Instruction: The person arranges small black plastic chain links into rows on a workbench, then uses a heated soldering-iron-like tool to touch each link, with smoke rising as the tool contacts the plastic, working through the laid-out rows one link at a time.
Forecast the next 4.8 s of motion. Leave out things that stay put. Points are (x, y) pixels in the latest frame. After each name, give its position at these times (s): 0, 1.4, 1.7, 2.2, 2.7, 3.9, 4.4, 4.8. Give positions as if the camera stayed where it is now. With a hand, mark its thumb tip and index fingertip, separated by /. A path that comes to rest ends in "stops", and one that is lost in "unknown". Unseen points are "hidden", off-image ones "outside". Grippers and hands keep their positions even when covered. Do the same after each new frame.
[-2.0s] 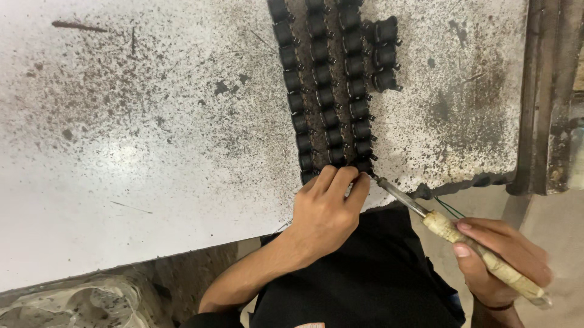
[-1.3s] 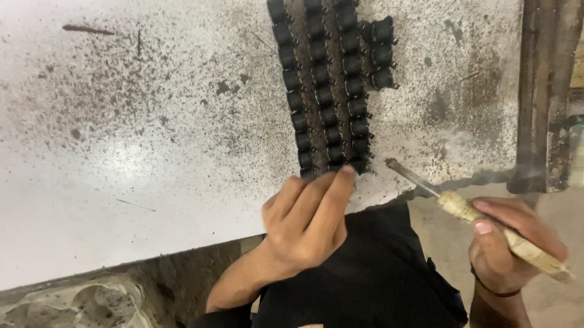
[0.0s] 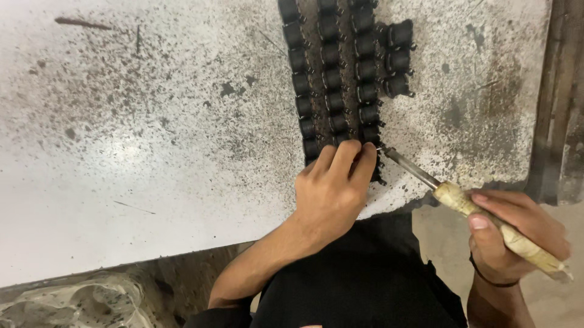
soldering iron with tape-wrapped cream handle: (467, 207) (452, 205) (491, 183) (476, 177) (491, 167) (488, 133) (480, 123) (476, 120)
thin solder wire: (379, 149) hidden hidden (383, 124) hidden (390, 62) stops
left hand: (361, 172)/(369, 142) (369, 164)/(378, 140) (339, 171)/(357, 160) (360, 143)/(371, 126) (356, 152)/(374, 130) (361, 89)/(372, 76) (358, 95)/(368, 80) (363, 95)/(371, 80)
right hand: (472, 210)/(481, 200) (443, 208)/(457, 198) (497, 181)/(499, 170) (480, 176)/(490, 175) (490, 160)/(504, 151) (503, 131)/(534, 124) (482, 118)/(493, 112) (469, 115)/(483, 102)

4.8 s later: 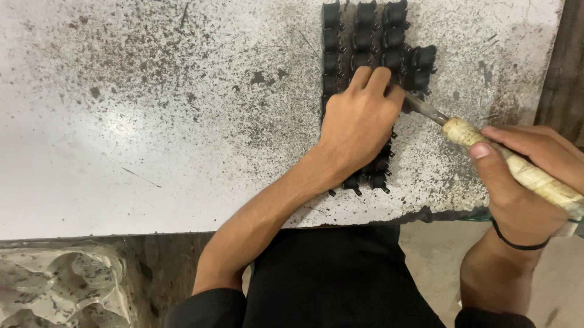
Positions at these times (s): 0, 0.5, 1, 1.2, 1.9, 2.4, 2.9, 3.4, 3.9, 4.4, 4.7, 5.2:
soldering iron with tape-wrapped cream handle: (480, 146) (501, 133) (491, 122) (490, 122) (500, 112) (506, 94) (501, 88) (510, 89) (506, 67) (504, 54) (502, 47) (483, 67)
thin solder wire: (418, 81) (419, 81) (401, 71) (402, 68) hidden hidden hidden hidden (412, 23) hidden hidden hidden
left hand: (379, 110)/(389, 97) (386, 106)/(400, 98) (375, 81)/(388, 74) (379, 78)/(387, 71) (381, 85)/(388, 66) (380, 56)/(391, 38) (390, 60)/(396, 49) (405, 1)/outside (386, 30)/(394, 19) (391, 39)/(399, 26) (381, 17)/(385, 4) outside
right hand: (474, 140)/(489, 131) (510, 128)/(510, 124) (499, 117)/(502, 114) (495, 115)/(501, 114) (497, 108)/(507, 101) (513, 90)/(511, 90) (501, 77)/(505, 75) (523, 80)/(514, 78) (514, 58)/(513, 52) (503, 51)/(507, 40) (493, 44)/(499, 34) (488, 60)/(491, 45)

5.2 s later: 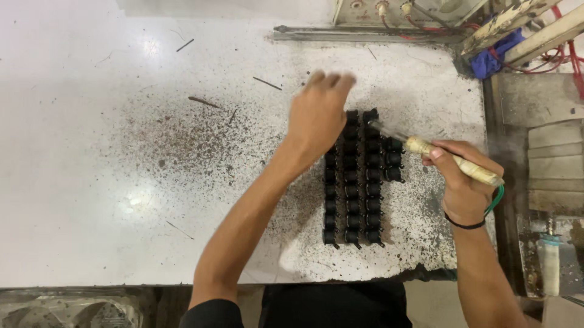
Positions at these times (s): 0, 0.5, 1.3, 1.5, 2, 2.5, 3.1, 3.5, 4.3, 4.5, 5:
soldering iron with tape-wrapped cream handle: (436, 154) (428, 154) (423, 149) (424, 147) (422, 139) (428, 173) (423, 169) (424, 164) (423, 186) (421, 184) (439, 190)
thin solder wire: hidden (362, 126) hidden hidden hidden (355, 137) (363, 141) (362, 146) (361, 157) (356, 155) (342, 148)
left hand: (332, 84)/(358, 66) (345, 135)/(351, 130) (348, 134)/(354, 127) (350, 133)/(356, 125) (352, 129)/(357, 116) (339, 144)/(348, 135) (347, 151)/(353, 143) (348, 140)/(351, 136) (347, 169)/(352, 161) (349, 169)/(354, 161) (337, 161)/(340, 151)
right hand: (438, 150)/(438, 141) (428, 152)/(429, 147) (421, 147)/(422, 141) (420, 146)/(422, 140) (422, 134)/(423, 133) (430, 172)/(432, 167) (421, 165)/(425, 162) (424, 163)/(428, 158) (421, 183)/(427, 178) (418, 180)/(423, 173) (439, 186)/(439, 183)

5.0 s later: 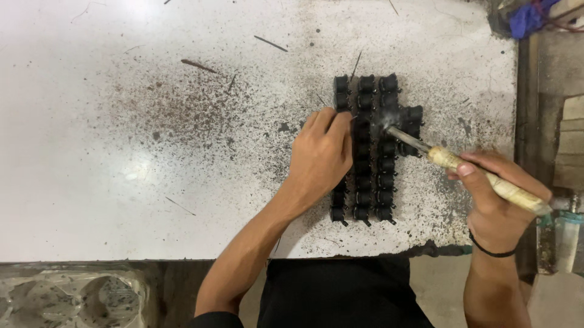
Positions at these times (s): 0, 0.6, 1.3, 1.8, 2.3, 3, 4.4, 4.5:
soldering iron with tape-wrapped cream handle: (460, 166) (444, 181) (435, 183) (428, 186) (446, 205) (436, 202) (435, 223) (435, 222)
thin solder wire: (354, 118) (374, 142) (367, 138) (361, 135) (372, 157) (378, 158) hidden hidden
left hand: (348, 132)/(351, 121) (353, 153)/(363, 142) (363, 157)/(370, 144) (349, 146)/(352, 143) (353, 167)/(363, 155) (361, 172)/(370, 161) (359, 187)/(368, 174) (359, 186)/(369, 175)
right hand: (460, 162)/(461, 158) (446, 178)/(450, 173) (434, 179)/(444, 170) (423, 183)/(434, 174) (453, 207)/(457, 200) (436, 200)/(446, 193) (436, 221)/(447, 214) (435, 220)/(446, 212)

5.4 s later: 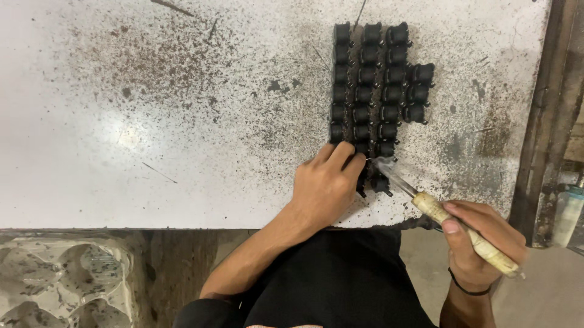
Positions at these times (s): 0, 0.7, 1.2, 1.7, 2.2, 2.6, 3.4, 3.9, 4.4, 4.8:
soldering iron with tape-wrapped cream handle: (439, 214) (433, 215) (443, 228) (436, 233) (424, 237) (448, 234) (423, 257) (413, 259) (512, 244) outside
thin solder wire: (369, 159) (377, 159) (352, 173) (369, 177) (372, 174) (349, 171) (363, 195) (367, 192) hidden hidden
left hand: (350, 174)/(361, 158) (354, 171)/(365, 159) (332, 183)/(345, 165) (349, 192)/(361, 175) (353, 190)/(365, 174) (339, 186)/(343, 173) (343, 207)/(357, 192) (351, 206)/(362, 191) (401, 251)/(415, 248) (398, 229)/(403, 227)
right hand: (450, 219)/(454, 209) (433, 212)/(442, 202) (454, 229)/(453, 219) (445, 234)/(450, 227) (418, 234)/(431, 223) (449, 233)/(454, 225) (426, 258)/(438, 248) (408, 257)/(421, 245) (521, 251)/(515, 243) outside

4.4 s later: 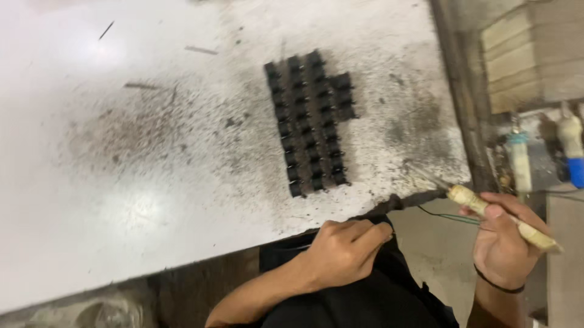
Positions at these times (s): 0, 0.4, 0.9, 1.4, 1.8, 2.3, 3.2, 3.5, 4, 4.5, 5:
soldering iron with tape-wrapped cream handle: (477, 204) outside (541, 141) (541, 141) hidden hidden hidden hidden hidden hidden hidden
soldering iron with white handle and teal collar: (517, 142) (517, 142) (524, 151) (431, 203) (389, 193) (374, 240) (369, 224) (373, 221) (349, 216) (360, 203) (360, 198)
thin solder wire: hidden hidden hidden hidden hidden (300, 197) (297, 201) (307, 186) (314, 185) (281, 187) (310, 172)
left hand: (375, 236)/(384, 228) (381, 223)/(384, 219) (380, 221)/(384, 216) (422, 224)/(430, 221) (397, 212)/(407, 211) (292, 212)/(294, 198) (288, 215)/(288, 198) (295, 208)/(298, 183) (307, 205)/(307, 189) (272, 205)/(269, 186) (304, 201)/(301, 173)
right hand: (495, 211)/(489, 205) outside (504, 163)/(521, 163) (423, 211)/(439, 202) (397, 222)/(403, 175) (397, 250)/(403, 228) (398, 231)/(402, 210) (400, 229)/(411, 209) (379, 224)/(391, 207) (393, 210)/(397, 194) (390, 208)/(399, 191)

